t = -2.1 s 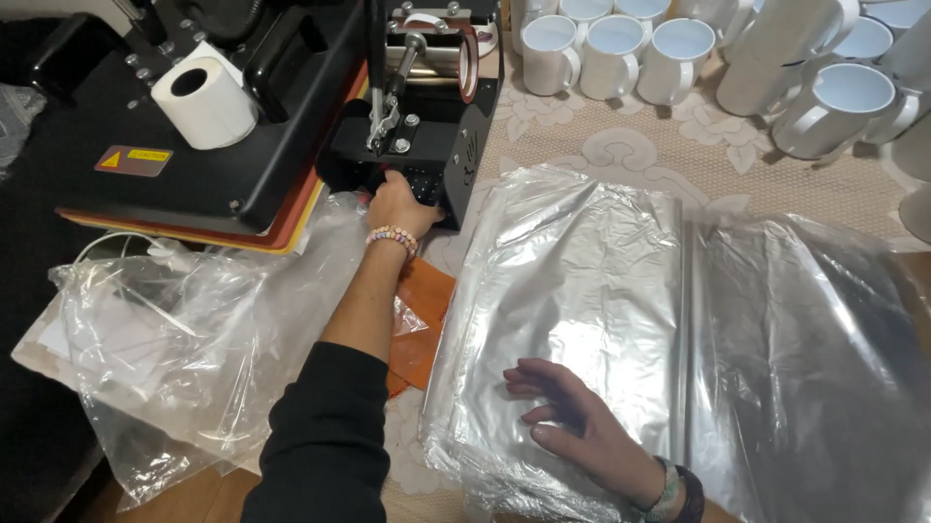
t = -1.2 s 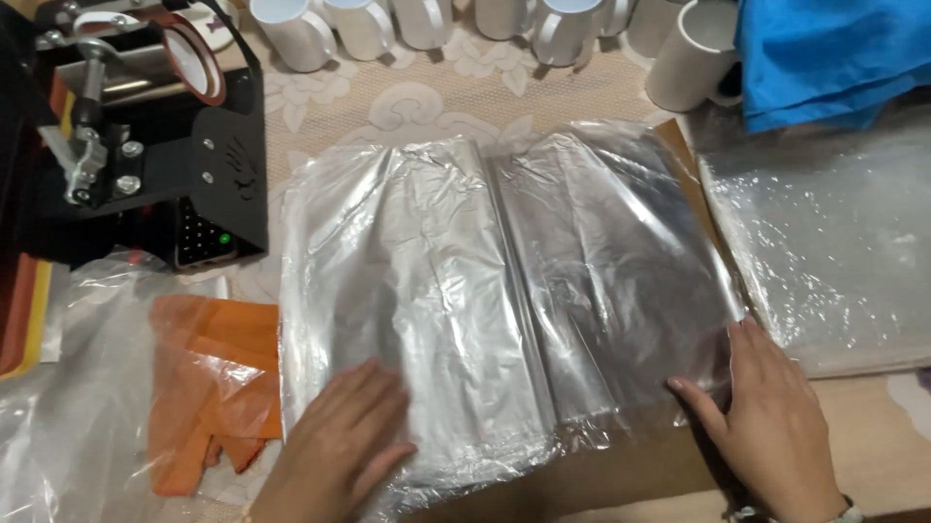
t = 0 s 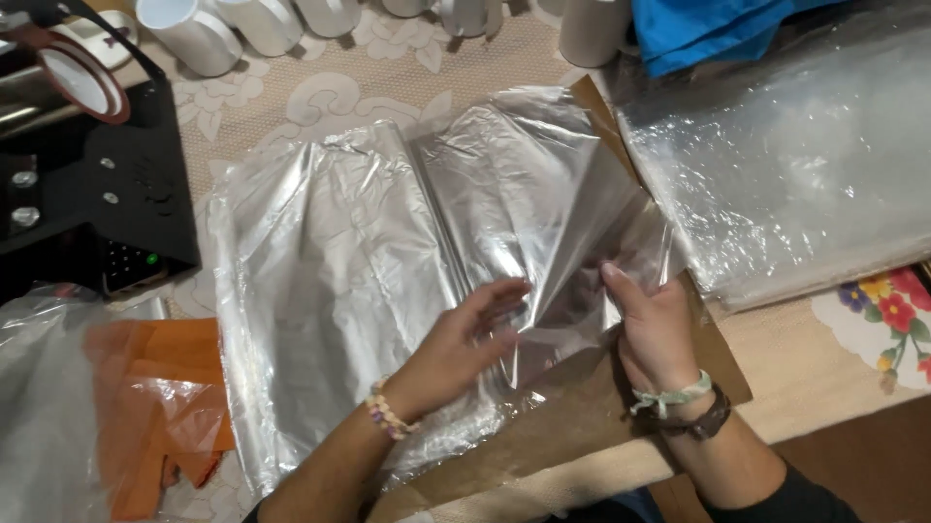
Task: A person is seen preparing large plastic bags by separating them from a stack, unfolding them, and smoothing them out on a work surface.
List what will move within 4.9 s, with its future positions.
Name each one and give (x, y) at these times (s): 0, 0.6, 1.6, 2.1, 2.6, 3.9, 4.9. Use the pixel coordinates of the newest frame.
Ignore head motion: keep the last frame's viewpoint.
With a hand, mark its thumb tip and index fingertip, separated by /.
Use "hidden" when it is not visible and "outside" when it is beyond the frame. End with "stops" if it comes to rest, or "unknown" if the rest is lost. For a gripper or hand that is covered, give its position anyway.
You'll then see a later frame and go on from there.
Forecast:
stack of clear plastic bags: (444, 283) (334, 314) (372, 307) (377, 308) (336, 326) (343, 314) (361, 312)
left hand: (528, 339)/(526, 284) (204, 303)/(302, 283) (281, 313)/(288, 310) (275, 303)/(294, 319) (269, 305)/(304, 295) (260, 300)/(307, 285) (264, 308)/(317, 303)
right hand: (599, 260)/(607, 256) (320, 457)/(304, 401) (688, 288)/(678, 294) (505, 345)/(516, 318) (290, 452)/(278, 431) (363, 420)/(349, 392) (519, 266)/(522, 272)

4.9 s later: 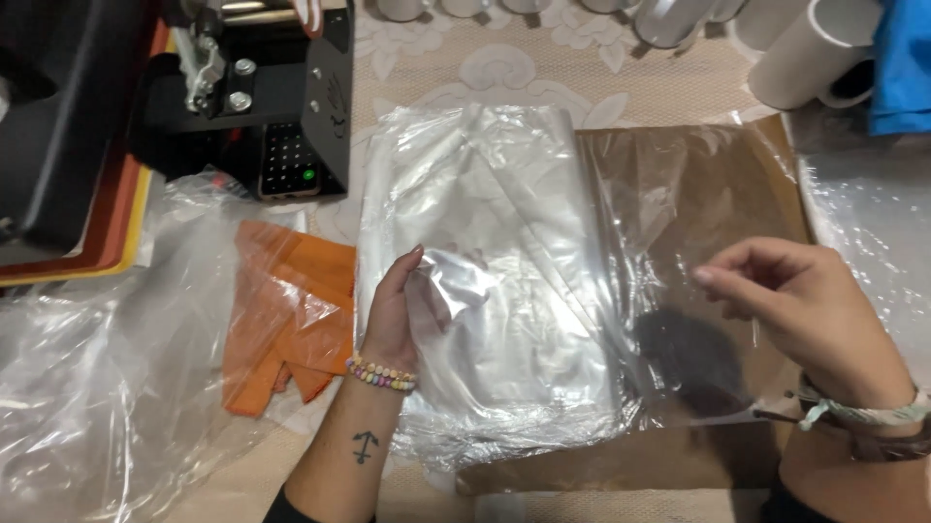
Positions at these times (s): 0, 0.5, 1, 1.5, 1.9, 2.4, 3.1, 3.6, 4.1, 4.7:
stack of clear plastic bags: (509, 279) (554, 277) (566, 278) (548, 285) (524, 278) (517, 274) (529, 274) (544, 280) stops
left hand: (423, 247)/(466, 258) (420, 251)/(442, 253) (415, 249)/(436, 259) (429, 249)/(457, 262) (435, 260)/(441, 256) (415, 317)/(427, 289) (445, 295)/(457, 324) (470, 324)/(465, 318) (465, 316)/(461, 316) (515, 336)/(500, 326)
right hand: (697, 277)/(694, 284) (809, 362)/(806, 334) (838, 384)/(848, 348) (509, 460)/(510, 391) (488, 372)/(482, 318) (502, 360)/(495, 342) (486, 393)/(473, 379) (511, 375)/(506, 338) (564, 360)/(569, 328) (495, 301)/(498, 305)

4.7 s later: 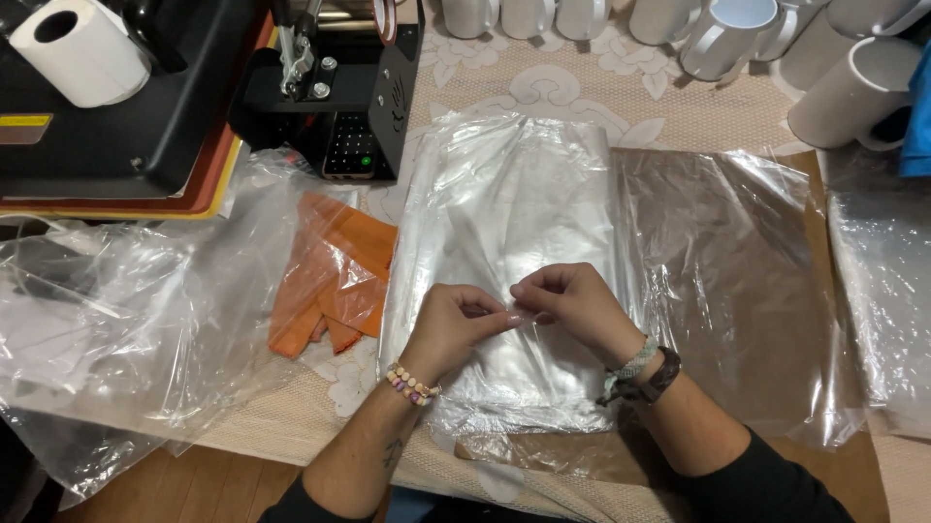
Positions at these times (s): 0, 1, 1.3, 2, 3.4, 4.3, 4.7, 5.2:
stack of clear plastic bags: (560, 279) (569, 279) (568, 280) (611, 285) (593, 281) (593, 270) stops
left hand: (526, 324)/(514, 314) (487, 292)/(484, 306) (476, 279)/(485, 299) (481, 301)/(490, 284) (574, 272)/(572, 242) (605, 334)/(538, 260) (590, 332)/(583, 278) (581, 318)/(572, 263)
right hand: (512, 291)/(515, 296) (557, 343)/(566, 278) (515, 370)/(522, 339) (845, 386)/(814, 385) (629, 327)/(629, 313) (630, 319)/(638, 327) (609, 322)/(597, 298) (614, 317)/(604, 303)

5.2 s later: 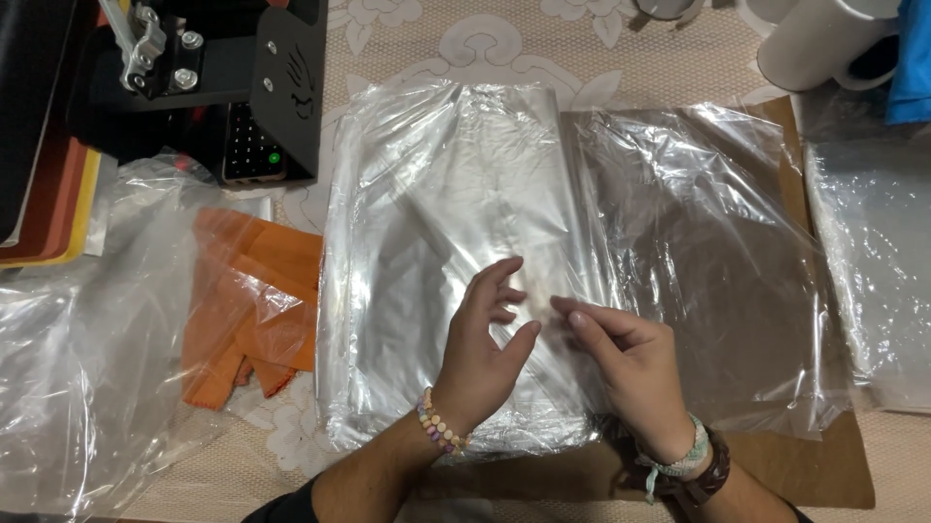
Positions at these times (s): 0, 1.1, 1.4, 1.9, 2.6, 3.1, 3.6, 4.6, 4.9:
stack of clear plastic bags: (550, 269) (551, 266) (547, 265) (551, 266) (554, 262) (561, 269) (581, 267) (559, 275) (562, 274)
left hand: (536, 324)/(521, 262) (494, 285)/(502, 276) (494, 288)/(493, 269) (496, 288)/(497, 270) (500, 294)/(506, 282) (535, 329)/(532, 312) (529, 307)/(521, 260) (509, 435)/(508, 336) (461, 414)/(459, 332)
right hand: (572, 320)/(561, 302) (601, 311)/(601, 314) (603, 318)/(650, 304) (602, 318)/(586, 303) (569, 332)/(576, 329) (554, 330)/(553, 301) (840, 361)/(849, 351) (666, 198)/(708, 146) (680, 225)/(717, 159)

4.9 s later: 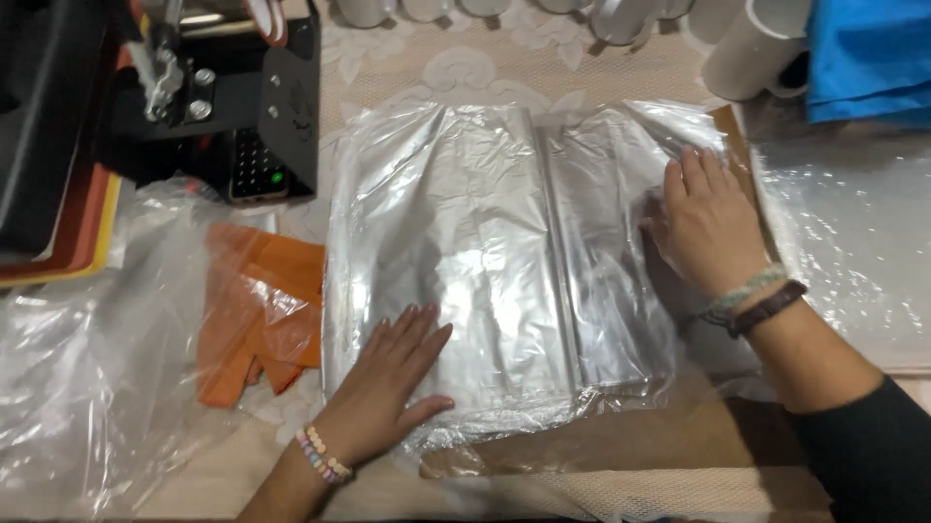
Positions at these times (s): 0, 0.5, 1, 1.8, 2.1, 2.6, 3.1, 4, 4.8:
left hand: (455, 399)/(450, 325) (428, 353)/(421, 347) (437, 346)/(428, 308) (470, 422)/(475, 342) (566, 440)/(584, 375) (583, 461)/(613, 383) (584, 455)/(612, 380) (581, 453)/(613, 383) (439, 369)/(436, 360)
right hand: (644, 221)/(671, 162) (441, 423)/(429, 318) (708, 281)/(721, 240) (846, 367)/(863, 323) (639, 426)/(625, 393) (697, 395)/(711, 380) (800, 365)/(803, 360) (720, 414)/(781, 357) (473, 384)/(453, 336)

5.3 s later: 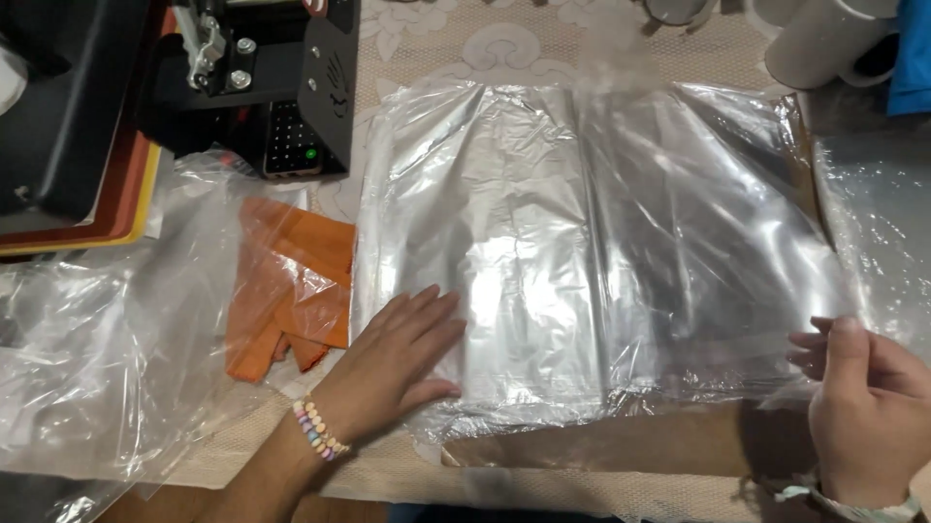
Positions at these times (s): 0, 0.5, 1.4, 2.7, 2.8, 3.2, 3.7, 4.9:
left hand: (462, 392)/(468, 326) (439, 376)/(446, 350) (445, 323)/(467, 312) (357, 386)/(385, 362) (357, 375)/(382, 359) (346, 384)/(389, 346) (400, 371)/(407, 349) (711, 435)/(689, 376)
right hand: (849, 317)/(813, 330) (865, 363)/(904, 363) (514, 289)/(498, 283) (855, 339)/(852, 342) (858, 339)/(854, 334) (862, 340)/(908, 327) (914, 327)/(908, 333) (900, 319)/(921, 322)

